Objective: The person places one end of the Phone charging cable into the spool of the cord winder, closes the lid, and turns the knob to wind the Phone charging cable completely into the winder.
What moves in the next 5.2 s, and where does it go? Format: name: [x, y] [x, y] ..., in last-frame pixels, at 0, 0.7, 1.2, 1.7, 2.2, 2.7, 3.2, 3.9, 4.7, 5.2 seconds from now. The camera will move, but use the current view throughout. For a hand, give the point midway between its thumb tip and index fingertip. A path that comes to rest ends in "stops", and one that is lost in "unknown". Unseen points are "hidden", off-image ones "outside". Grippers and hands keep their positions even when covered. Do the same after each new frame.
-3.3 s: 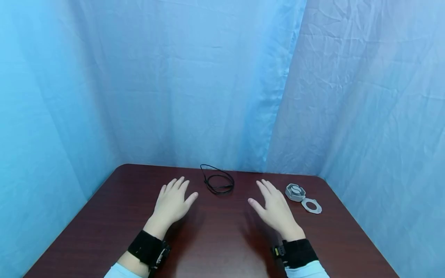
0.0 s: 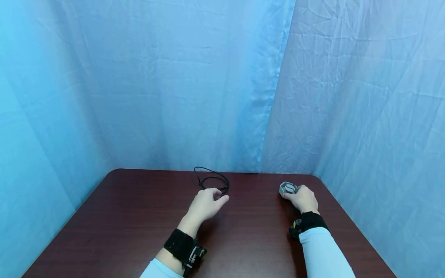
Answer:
gray hexagonal cord winder with hinged lid: [288, 188] [272, 184] [255, 189] [240, 202] [229, 218] [227, 230] stops
left hand: [226, 194] [219, 193] [214, 197] [208, 204] [203, 214] [202, 217] [200, 217] [202, 212] [207, 222] [208, 222]
right hand: [292, 192] [275, 185] [258, 190] [243, 201] [232, 217] [230, 228] [231, 230] [235, 213] [228, 229] [228, 227]

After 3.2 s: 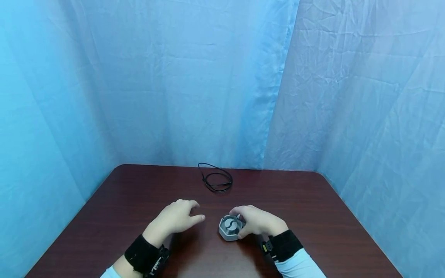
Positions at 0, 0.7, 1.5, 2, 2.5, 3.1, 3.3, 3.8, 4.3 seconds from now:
gray hexagonal cord winder with hinged lid: [231, 227] [230, 226] [230, 225] [230, 225] [227, 227] [224, 234] stops
left hand: [204, 212] [206, 207] [211, 216] [212, 217] [211, 216] [209, 216] [208, 214] [215, 217] [220, 230]
right hand: [234, 225] [238, 208] [232, 224] [232, 222] [230, 226] [227, 232] [229, 224] [232, 219] [229, 232]

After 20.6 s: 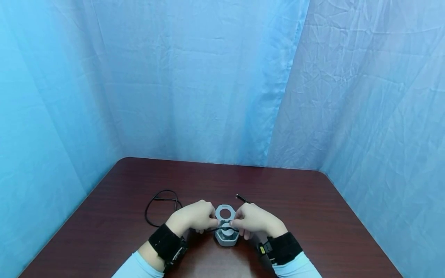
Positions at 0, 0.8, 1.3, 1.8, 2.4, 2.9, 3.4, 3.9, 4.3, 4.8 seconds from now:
right hand: [233, 226] [232, 228] [232, 228] [232, 227] [232, 228] [237, 218] [240, 226] [241, 233] stops

